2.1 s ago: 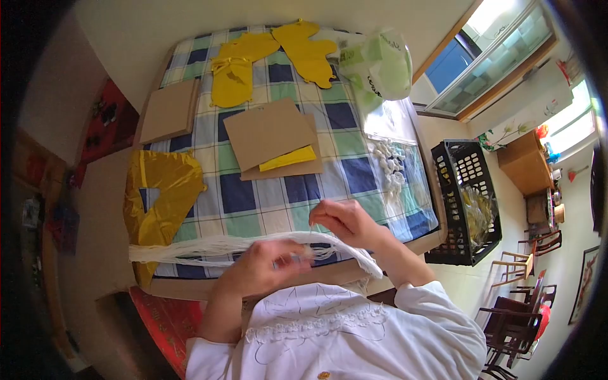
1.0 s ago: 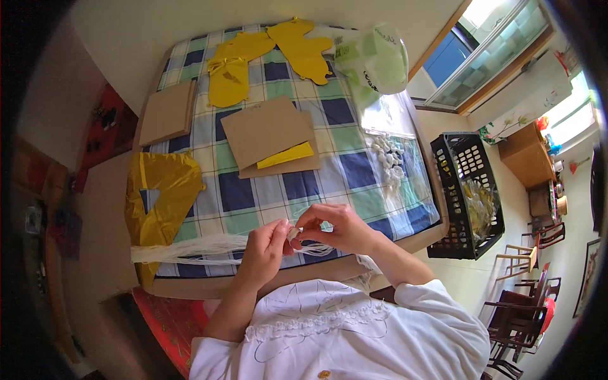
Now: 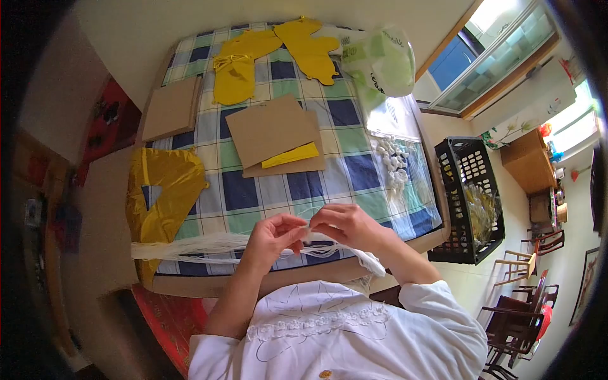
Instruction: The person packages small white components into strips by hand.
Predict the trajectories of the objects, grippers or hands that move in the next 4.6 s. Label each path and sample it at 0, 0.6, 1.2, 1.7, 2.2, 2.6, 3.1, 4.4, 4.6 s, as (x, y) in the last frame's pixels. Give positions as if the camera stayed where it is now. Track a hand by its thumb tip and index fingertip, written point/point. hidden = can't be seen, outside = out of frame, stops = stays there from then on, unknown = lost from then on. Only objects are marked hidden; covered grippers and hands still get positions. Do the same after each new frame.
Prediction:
white string wound into a coil: (309, 228) (303, 226) (308, 225) (305, 207) (367, 150) stops
white string wound into a coil: hidden hidden hidden hidden (304, 213) (315, 208) (276, 191) (274, 211) (291, 240)
left hand: (302, 229)/(304, 223) (300, 231)/(299, 229) (307, 228)/(307, 225) (292, 202)/(296, 202) (295, 217)/(297, 212) (307, 207)/(303, 203) (245, 181)/(249, 168) (281, 224)/(285, 220) (287, 245)/(294, 241)
right hand: (315, 232)/(315, 227) (316, 224)/(312, 220) (309, 218)/(307, 213) (311, 208)/(306, 202) (380, 158)/(372, 150) (345, 216)/(344, 205) (310, 210)/(301, 224) (306, 245)/(300, 241) (303, 246)/(300, 242)

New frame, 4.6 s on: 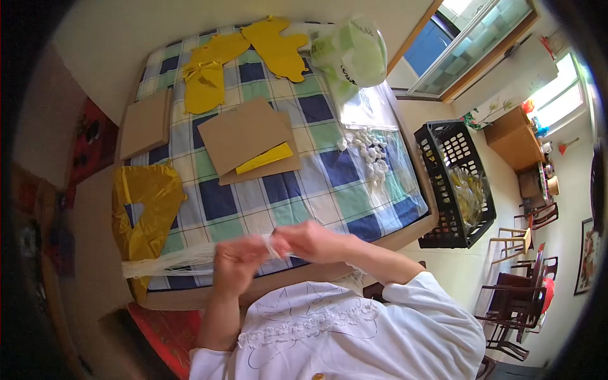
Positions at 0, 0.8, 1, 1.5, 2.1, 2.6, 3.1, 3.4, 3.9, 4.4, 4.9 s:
white string wound into a coil: (270, 245) (269, 231) (283, 266) (281, 235) (277, 235) (285, 226) (286, 221) (343, 188) (337, 171) stops
left hand: (266, 251)/(271, 246) (274, 252)/(273, 243) (282, 272)/(283, 257) (280, 244)/(284, 233) (270, 226)/(279, 224) (282, 232)/(279, 225) (290, 227)/(294, 221) (281, 221)/(281, 211) (275, 260)/(270, 260) (284, 246)/(281, 245) (199, 209)/(201, 207)
right hand: (282, 250)/(279, 246) (287, 233)/(283, 231) (288, 223)/(286, 219) (292, 216)/(288, 213) (286, 236)/(281, 229) (292, 224)/(291, 221) (286, 218)/(284, 212) (330, 187)/(325, 179) (346, 174)/(345, 166) (322, 207)/(318, 200) (291, 233)/(291, 235)

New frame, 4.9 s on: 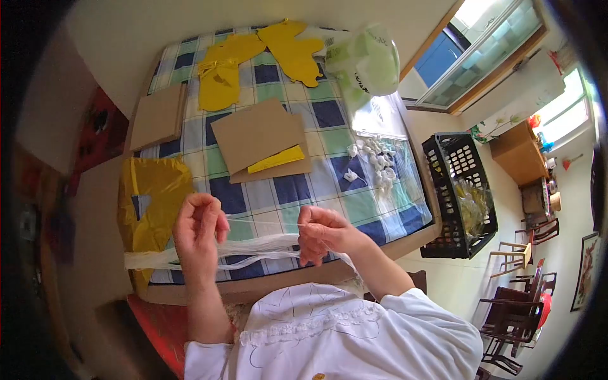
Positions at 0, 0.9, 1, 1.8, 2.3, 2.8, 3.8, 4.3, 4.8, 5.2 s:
white string wound into a coil: (261, 222) (299, 256) (274, 226) (272, 234) (274, 239) (285, 267) (279, 217) (287, 232) (267, 209) (282, 235)
left hand: (214, 204)/(215, 202) (288, 260)/(300, 258) (268, 237)/(281, 233) (277, 270)/(282, 248) (265, 265)/(269, 240) (280, 280)/(287, 260) (293, 247)/(287, 214) (280, 235)/(286, 232) (269, 224)/(276, 220) (277, 227)/(290, 234)
right hand: (303, 233)/(302, 234) (299, 240)/(291, 239) (295, 244)/(286, 242) (296, 241)/(292, 237) (294, 234)/(292, 231) (298, 231)/(293, 225) (289, 232)/(286, 230) (297, 231)/(293, 230) (290, 243)/(284, 237) (291, 241)/(289, 233)

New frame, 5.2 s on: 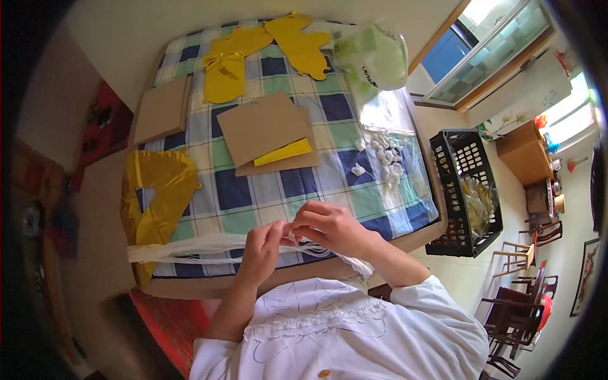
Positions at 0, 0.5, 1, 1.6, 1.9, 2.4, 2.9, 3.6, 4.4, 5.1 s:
long bundle of white strings: (237, 244) (237, 244) (237, 244) (237, 244) (237, 244) (237, 244) (237, 244) (261, 237) (307, 222) (300, 217)
white string wound into a coil: (289, 229) (291, 235) (285, 199) (307, 226) (312, 214) (340, 166) (360, 129) stops
left hand: (283, 221)/(296, 229) (285, 217)/(305, 223) (275, 203)/(283, 203) (300, 230)/(299, 222) (301, 225)/(300, 219) (311, 221)/(318, 212) (274, 223)/(277, 220) (300, 250)/(299, 243) (291, 230)/(291, 217) (289, 206)/(287, 200)
right hand: (298, 236)/(296, 227) (303, 231)/(302, 226) (295, 217)/(286, 204) (311, 226)/(306, 218) (314, 218)/(309, 211) (334, 207)/(319, 190) (368, 118)/(366, 112) (335, 253)/(334, 233) (450, 209)/(449, 193) (351, 197)/(350, 189)

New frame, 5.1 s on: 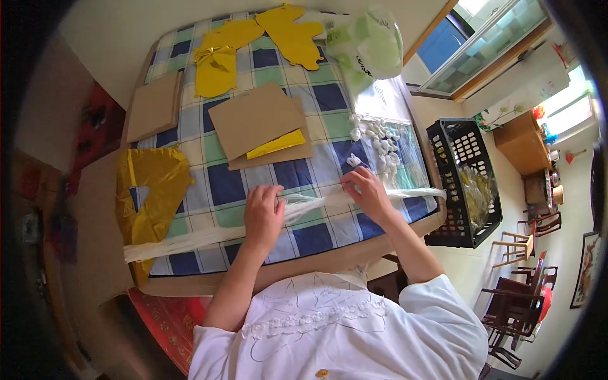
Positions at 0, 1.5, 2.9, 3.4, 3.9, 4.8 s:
long bundle of white strings: (293, 211) (286, 221) (280, 218) stops
white string wound into a coil: hidden hidden (281, 233) (294, 221) (292, 229) (317, 260)
left hand: (282, 199)/(281, 193) (276, 213)/(273, 210) (280, 234)/(285, 235) (288, 225)/(291, 219) (288, 238)/(289, 230) (305, 269)/(313, 264)
right hand: (347, 188)/(345, 180) (325, 209)/(326, 203) (312, 248)/(307, 242) (309, 245)/(299, 236) (306, 256)/(301, 246) (315, 253)/(306, 245)

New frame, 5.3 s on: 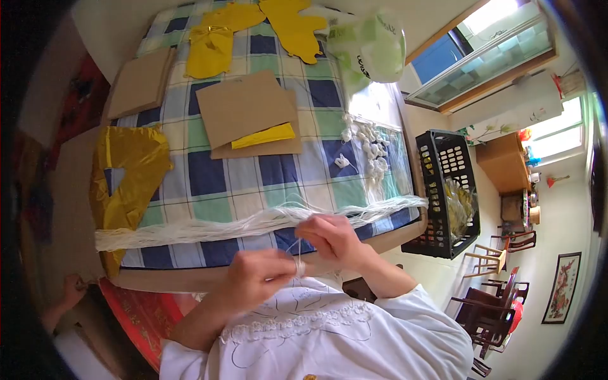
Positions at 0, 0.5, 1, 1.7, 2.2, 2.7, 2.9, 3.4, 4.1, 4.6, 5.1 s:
white string wound into a coil: (299, 267) (288, 236) (281, 252) (281, 257) (297, 243) (294, 233) (289, 232) (284, 221) (293, 235) (299, 224) (358, 157)
left hand: (287, 273)/(297, 270) (279, 241)/(287, 234) (276, 241)/(278, 252) (278, 236)/(282, 249) (287, 246)/(287, 241) (285, 236)/(282, 237) (277, 235)/(279, 235) (279, 227)/(281, 218) (286, 234)/(286, 231) (288, 232)/(288, 225) (289, 195)/(288, 191)
right hand: (298, 246)/(300, 232) (300, 242)/(294, 233) (293, 257)/(288, 251) (291, 260)/(283, 249) (299, 242)/(299, 235) (290, 250)/(289, 241) (300, 244)/(296, 238) (286, 230)/(286, 224) (295, 234)/(294, 228) (307, 227)/(307, 221) (364, 162)/(360, 151)

